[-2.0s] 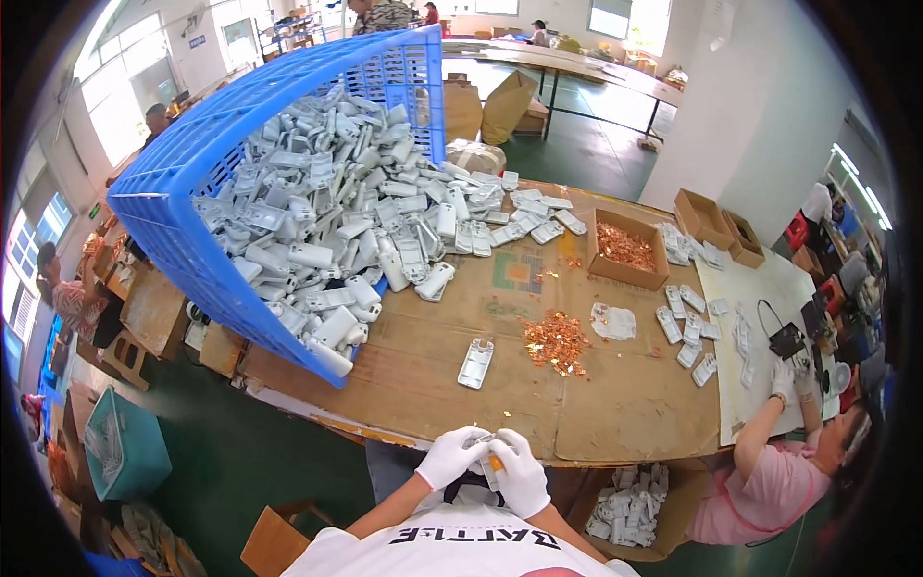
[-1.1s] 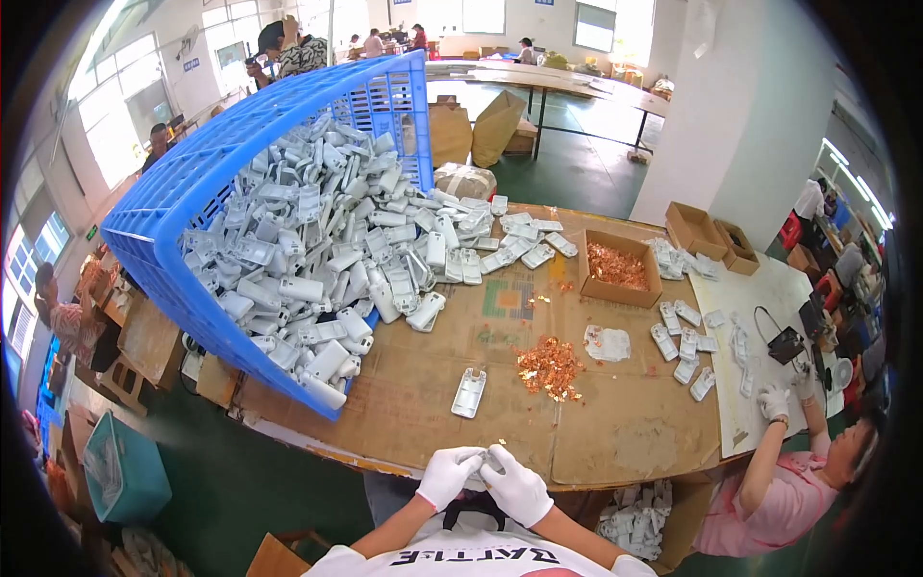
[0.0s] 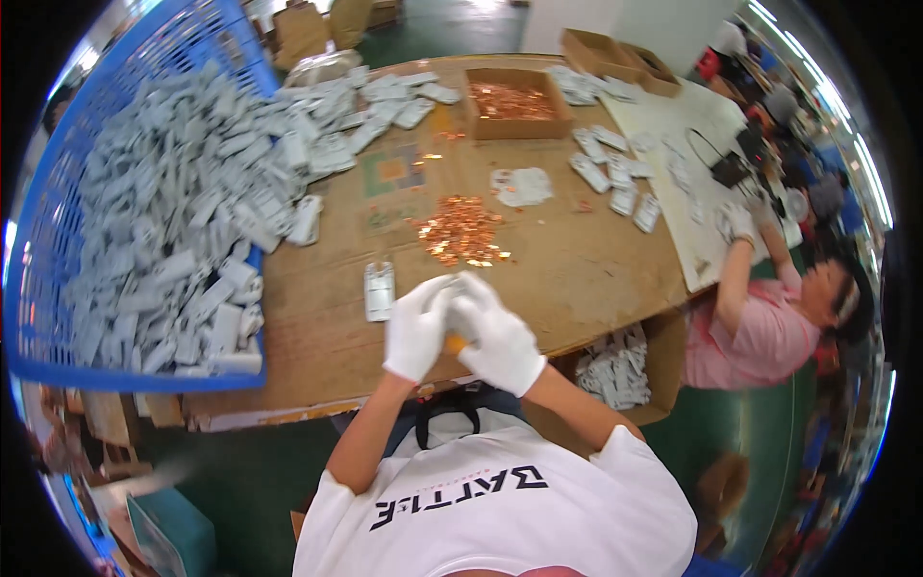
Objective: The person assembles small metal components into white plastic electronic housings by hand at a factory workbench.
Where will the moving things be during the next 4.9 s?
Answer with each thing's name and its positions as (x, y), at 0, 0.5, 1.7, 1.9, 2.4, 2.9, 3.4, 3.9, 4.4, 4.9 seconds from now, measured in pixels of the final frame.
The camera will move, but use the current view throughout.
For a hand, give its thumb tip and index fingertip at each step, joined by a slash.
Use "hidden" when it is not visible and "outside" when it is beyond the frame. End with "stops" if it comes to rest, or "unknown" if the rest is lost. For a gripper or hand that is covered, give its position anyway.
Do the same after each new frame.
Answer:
white plastic housing: (304, 219) (307, 217) (319, 234) (311, 237) (366, 273) (398, 309) (445, 403) (435, 412) (424, 418) (427, 422)
left hand: (444, 293)/(450, 281) (324, 240)/(314, 229) (330, 239)/(318, 233) (320, 241)/(301, 226) (375, 271)/(358, 249) (407, 317)/(389, 299) (451, 409)/(439, 390) (436, 411)/(427, 400) (422, 416)/(411, 408) (427, 412)/(412, 408)
right hand: (460, 339)/(456, 306) (554, 158)/(552, 148) (425, 195)/(432, 181) (428, 188)/(428, 180) (373, 268)/(367, 260) (403, 304)/(397, 294) (445, 403)/(446, 391) (440, 410)/(440, 396) (427, 414)/(422, 403) (421, 411)/(419, 409)

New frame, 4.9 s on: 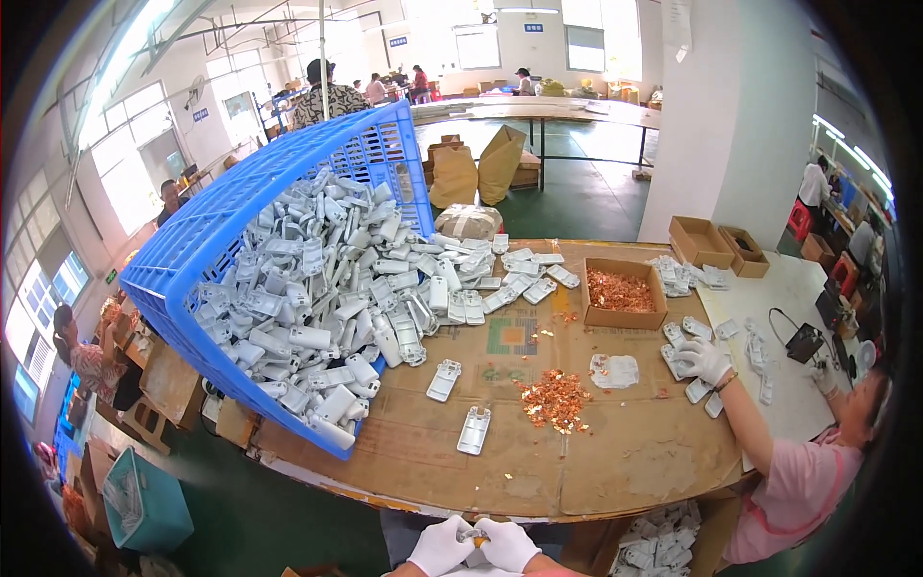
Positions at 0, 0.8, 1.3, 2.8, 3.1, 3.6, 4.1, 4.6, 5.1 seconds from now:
left hand: (475, 539)/(464, 532) (459, 525)/(457, 519) (450, 543)/(456, 532) (469, 557)/(473, 536) (473, 555)/(475, 531) (482, 562)/(476, 530) stops
right hand: (472, 536)/(470, 534) (478, 541)/(473, 523) (484, 549)/(475, 533) (484, 554)/(477, 525) (479, 544)/(481, 533) (479, 552)/(481, 545) (479, 558)/(477, 548) (478, 556)/(474, 547) (492, 551)/(486, 541)

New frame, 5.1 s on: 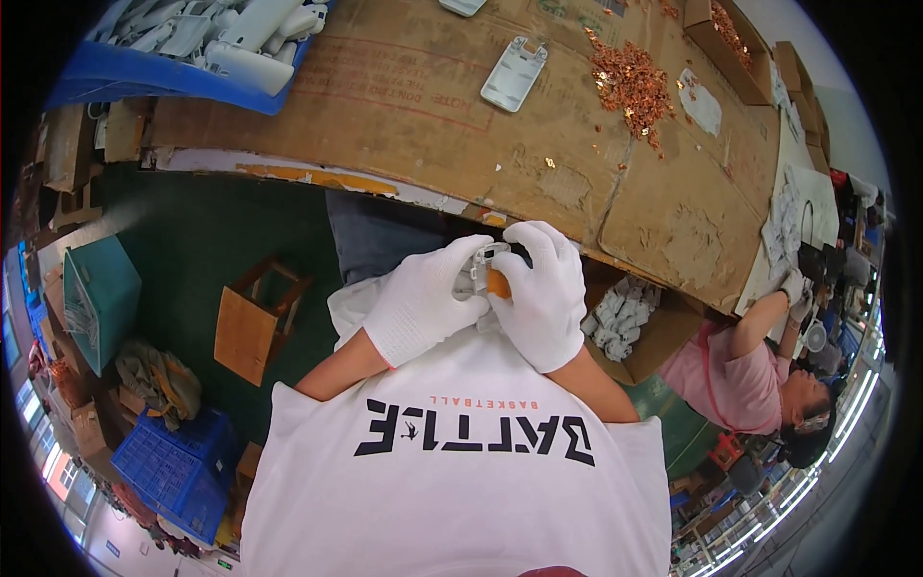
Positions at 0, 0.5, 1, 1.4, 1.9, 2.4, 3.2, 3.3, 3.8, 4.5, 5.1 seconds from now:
white plastic housing: (482, 277) (480, 274) (481, 253) (500, 243) (493, 218) (476, 153) (476, 66) (472, 65) (478, 87) (474, 51) (477, 64)
left hand: (483, 300)/(483, 243) (485, 297)/(482, 242) (480, 268)/(476, 227) (477, 256)/(488, 207) (479, 228)/(486, 180) (479, 150)/(485, 123) (465, 78)/(470, 54) (463, 76)/(468, 48) (469, 82)/(462, 73) (466, 46)/(464, 37) (471, 61)/(472, 39)
right hand: (502, 278)/(502, 263) (496, 295)/(496, 275) (494, 281)/(493, 256) (506, 284)/(505, 241) (494, 263)/(500, 220) (499, 168)/(502, 156) (488, 73)/(477, 47) (484, 70)/(473, 42) (487, 76)/(473, 55) (503, 52)/(502, 18) (502, 85)/(485, 51)

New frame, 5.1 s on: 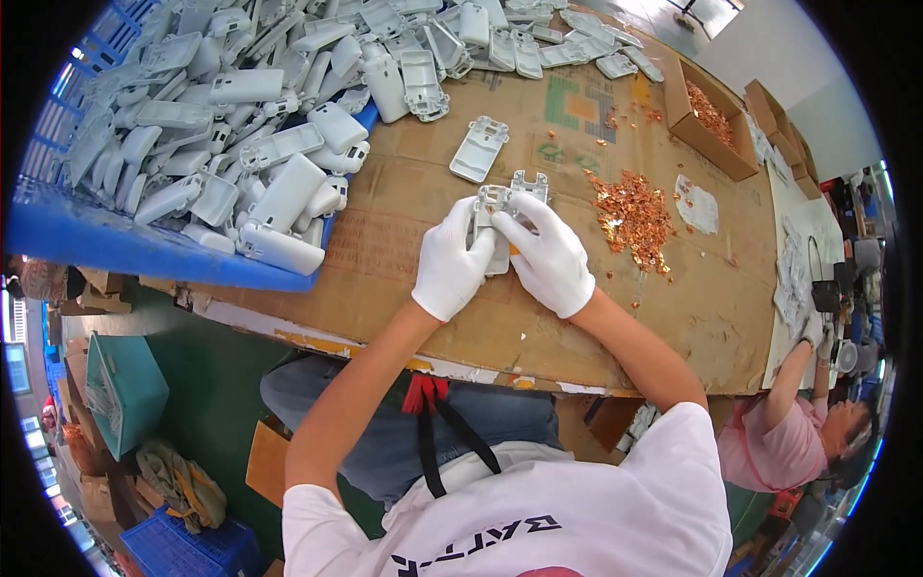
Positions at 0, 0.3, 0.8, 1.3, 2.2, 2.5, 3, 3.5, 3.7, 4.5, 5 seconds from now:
white plastic housing: (492, 228) (489, 235) (493, 229) (491, 229) (490, 230) (492, 230) (620, 219) (750, 261) (773, 271) stops
white plastic housing: (479, 149) (479, 149) (479, 149) (479, 149) (479, 149) (479, 149) (479, 149) (472, 132) (460, 138) (446, 354) (469, 293)
left hand: (486, 227)/(484, 201) (483, 237)/(484, 208) (488, 231)/(487, 204) (492, 229)/(490, 203) (483, 235)/(483, 204) (479, 232)/(484, 204) (620, 253)/(611, 185) (472, 146)/(455, 123) (452, 141)/(452, 125) (436, 350)/(424, 291) (473, 280)/(447, 246)
right hand: (517, 246)/(498, 216) (518, 252)/(494, 221) (513, 246)/(496, 216) (510, 245)/(492, 211) (502, 251)/(488, 216) (500, 252)/(484, 215) (588, 242)/(622, 194) (751, 253)/(761, 251) (690, 189)/(685, 179) (687, 182)/(679, 177) (485, 277)/(478, 266)

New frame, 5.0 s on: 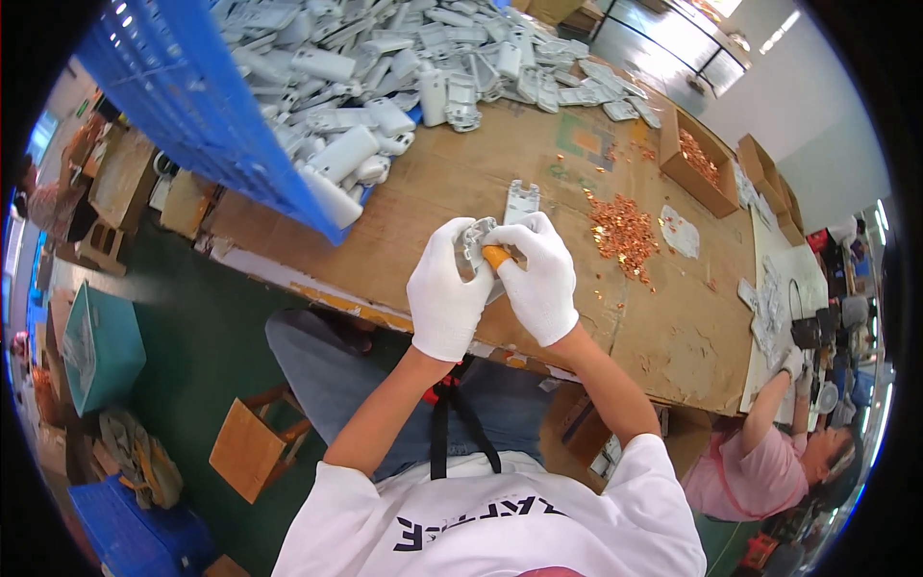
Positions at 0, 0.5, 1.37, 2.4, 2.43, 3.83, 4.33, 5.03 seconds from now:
white plastic housing: (482, 257) (473, 259) (511, 248) (535, 245) (536, 246) (737, 304) stops
white plastic housing: (461, 101) (461, 101) (461, 101) (461, 101) (461, 101) (475, 110) (468, 151) (466, 235)
left hand: (482, 256)/(465, 222) (474, 259)/(465, 229) (506, 230)/(508, 222) (538, 245)/(539, 205) (540, 246)/(541, 206) (460, 113)/(473, 101) (477, 143)/(447, 146) (461, 231)/(437, 223)
right hand: (492, 256)/(489, 243) (481, 248)/(476, 239) (521, 244)/(518, 229) (551, 248)/(565, 207) (550, 254)/(557, 215) (712, 286)/(709, 274) (643, 284)/(640, 278) (661, 263)/(655, 253)

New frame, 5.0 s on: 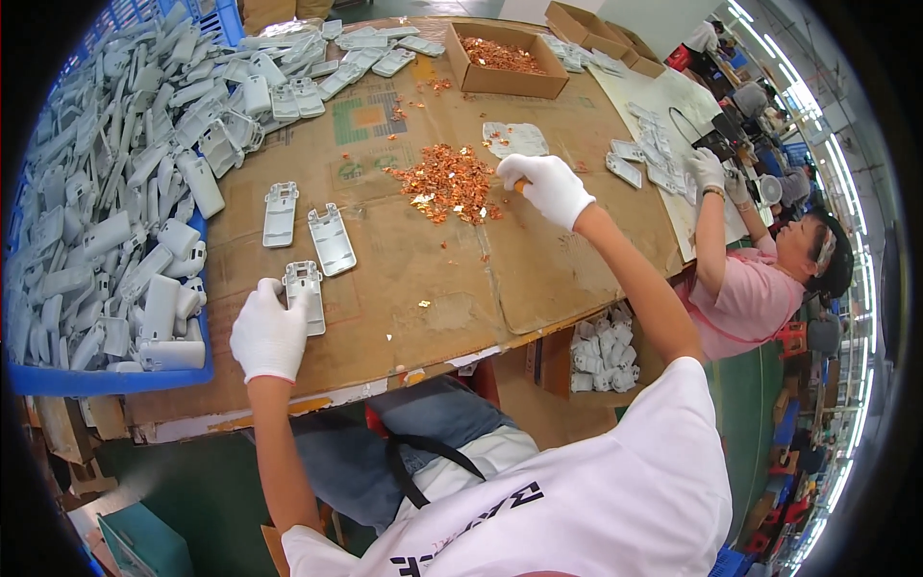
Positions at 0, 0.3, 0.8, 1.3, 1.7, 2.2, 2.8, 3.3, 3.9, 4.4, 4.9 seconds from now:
white plastic housing: (303, 297) (315, 296) (362, 313) (346, 376) (410, 448) (438, 437) (431, 434) (419, 449) (415, 453) (443, 325) (625, 153)
left hand: (303, 290)/(282, 294) (320, 291)/(303, 264) (368, 300)/(347, 262) (363, 343)/(341, 308) (414, 432)/(397, 403) (442, 424)/(426, 407) (437, 420)/(416, 401) (426, 432)/(404, 413) (424, 435)/(405, 415) (449, 334)/(421, 284) (341, 248)/(295, 231)
right hand: (519, 186)/(508, 179) (520, 200)/(510, 197) (450, 245)/(440, 234) (368, 328)/(360, 311) (409, 422)/(407, 413) (429, 420)/(428, 418) (432, 419)/(415, 407) (418, 436)/(410, 427) (422, 440)/(420, 433) (455, 337)/(438, 280) (619, 179)/(610, 156)

